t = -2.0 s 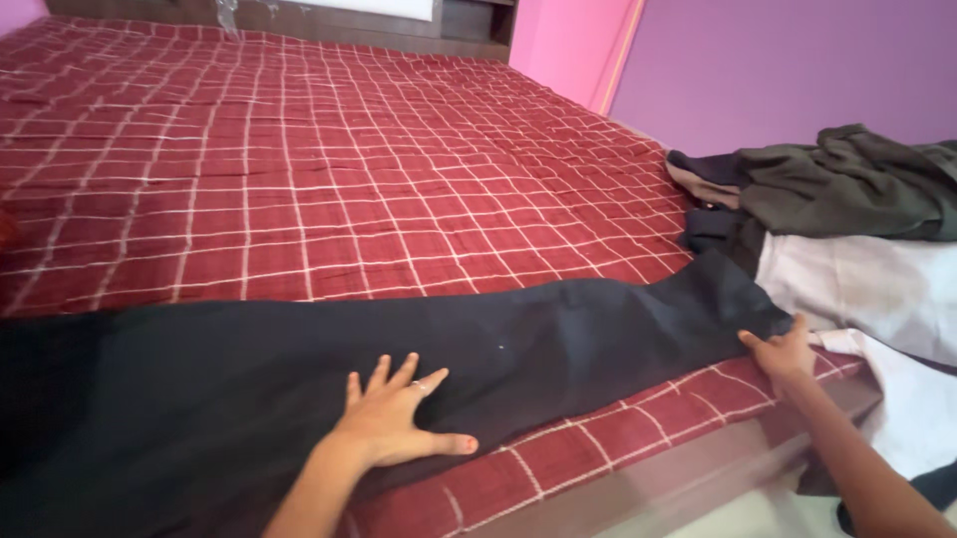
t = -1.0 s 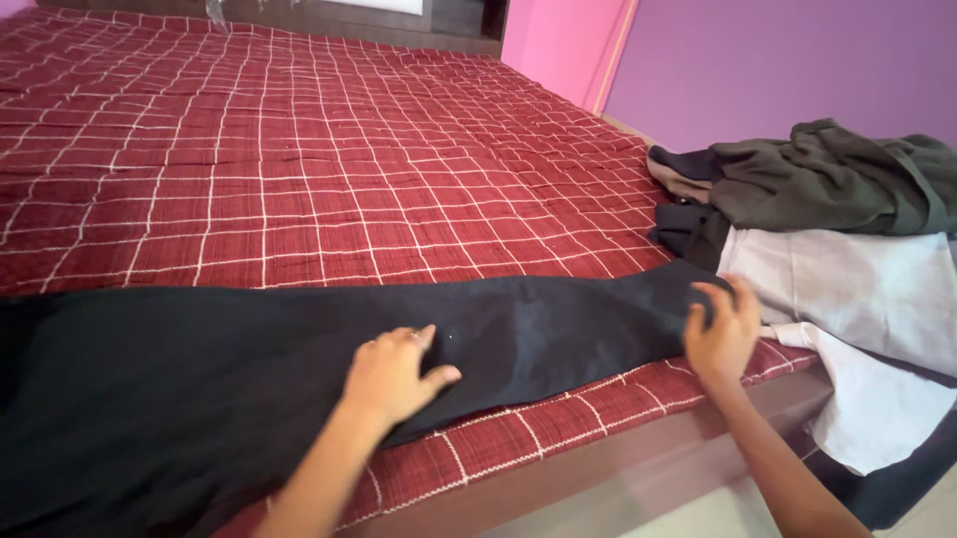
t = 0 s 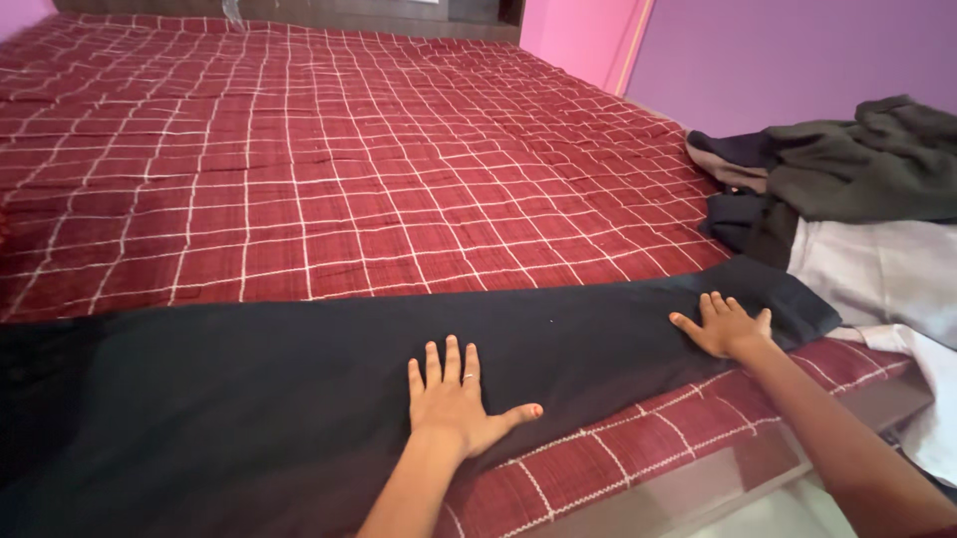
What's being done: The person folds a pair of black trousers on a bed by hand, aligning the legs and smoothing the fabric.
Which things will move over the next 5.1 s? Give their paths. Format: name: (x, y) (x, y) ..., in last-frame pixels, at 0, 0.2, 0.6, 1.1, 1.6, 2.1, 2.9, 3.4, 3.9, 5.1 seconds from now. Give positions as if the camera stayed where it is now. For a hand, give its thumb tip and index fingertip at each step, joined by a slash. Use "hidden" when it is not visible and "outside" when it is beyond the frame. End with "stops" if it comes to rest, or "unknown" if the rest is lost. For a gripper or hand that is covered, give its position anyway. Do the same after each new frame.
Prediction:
black trousers: (374, 381) (381, 379) (383, 377) (384, 380) (382, 384) (372, 397) (343, 416) (329, 413) (337, 420) (395, 383)
left hand: (540, 415)/(465, 346) (540, 415)/(466, 345) (536, 417)/(467, 348) (518, 412)/(470, 350) (452, 461)/(436, 435) (414, 464)/(428, 445) (427, 480)/(422, 465) (348, 537)/(281, 521) outside outside
right hand: (669, 319)/(697, 297) (625, 327)/(626, 295) (719, 317)/(732, 288) (666, 329)/(664, 317) (556, 411)/(545, 396) (598, 404)/(575, 395) (494, 483)/(477, 467) (440, 489)/(440, 456) (466, 473)/(468, 452) (678, 366)/(678, 357)

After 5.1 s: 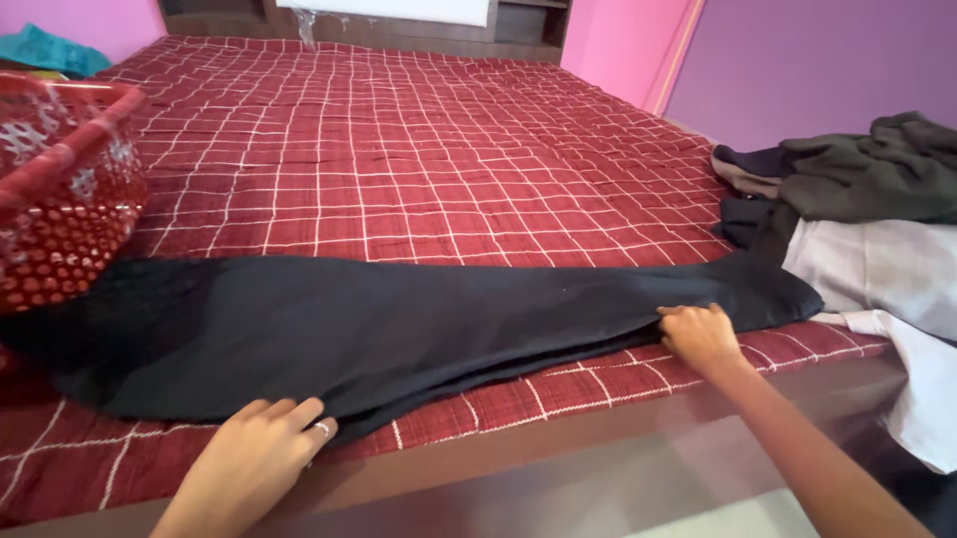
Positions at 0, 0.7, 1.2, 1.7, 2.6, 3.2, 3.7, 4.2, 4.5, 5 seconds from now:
black trousers: (422, 324) (417, 318) (417, 326) (413, 330) (420, 329) (410, 320) (397, 337) (396, 347) (401, 355) (406, 332)
left hand: (305, 451)/(327, 425) (466, 353)/(447, 322) (547, 351)/(511, 304) (548, 353)/(510, 308) (544, 353)/(508, 306) (490, 366)/(493, 356) (341, 338)/(324, 296) (335, 335)/(288, 285) (251, 324)/(208, 286) (270, 339)/(223, 301)
right hand: (669, 339)/(670, 332) (777, 319)/(774, 313) (793, 301)/(828, 299) (809, 292)/(818, 289) (708, 296)/(729, 273) (489, 290)/(493, 268) (321, 319)/(323, 285) (351, 323)/(362, 282) (519, 321)/(538, 287) (576, 316)/(594, 292)

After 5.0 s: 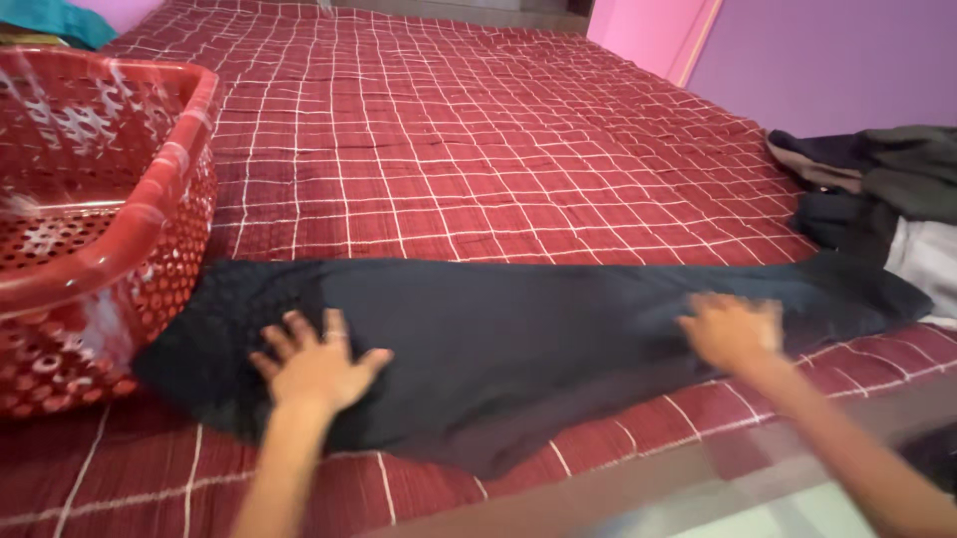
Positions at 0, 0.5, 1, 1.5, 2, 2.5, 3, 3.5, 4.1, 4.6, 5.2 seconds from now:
black trousers: (516, 341) (516, 337) (527, 334) (540, 340) (560, 342) (557, 346) (548, 343) (542, 338) (549, 331) (542, 332) (533, 338)
left hand: (385, 351)/(329, 310) (498, 383)/(463, 341) (532, 398)/(504, 357) (587, 419)/(598, 385) (606, 408)/(600, 401) (563, 411)/(566, 374) (476, 452)/(508, 400) (469, 467)/(526, 419) (608, 372)/(561, 325) (660, 360)/(603, 307) (657, 373)/(600, 316)
right hand: (683, 324)/(697, 299) (624, 382)/(618, 345) (691, 371)/(693, 340) (663, 388)/(649, 356) (650, 394)/(664, 373) (684, 381)/(633, 348) (764, 362)/(712, 331) (793, 346)/(771, 323) (809, 322)/(808, 323) (868, 313)/(861, 284) (661, 328)/(649, 295)

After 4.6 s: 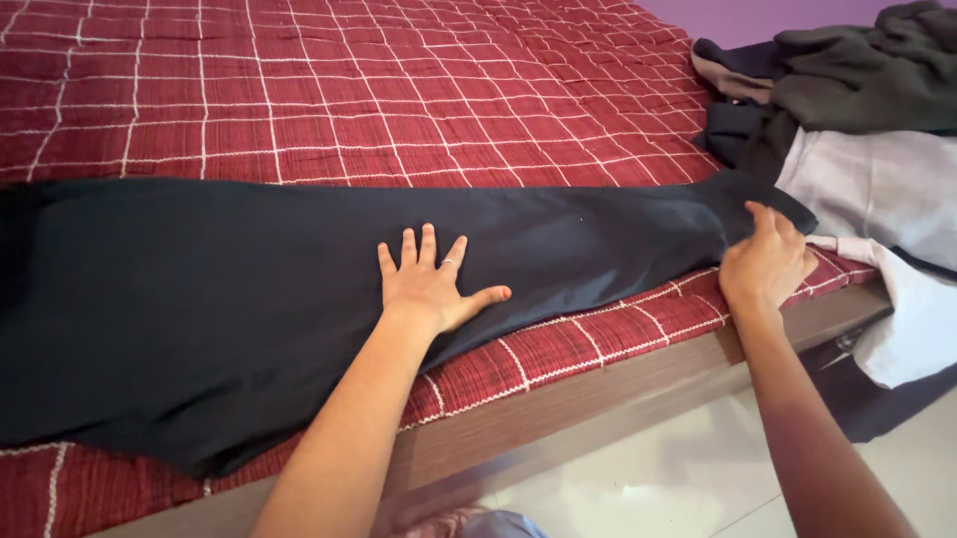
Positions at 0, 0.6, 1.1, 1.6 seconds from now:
right hand: (742, 239)/(739, 206) (529, 261)/(523, 224) (593, 231)/(586, 221) (598, 215)/(598, 218)

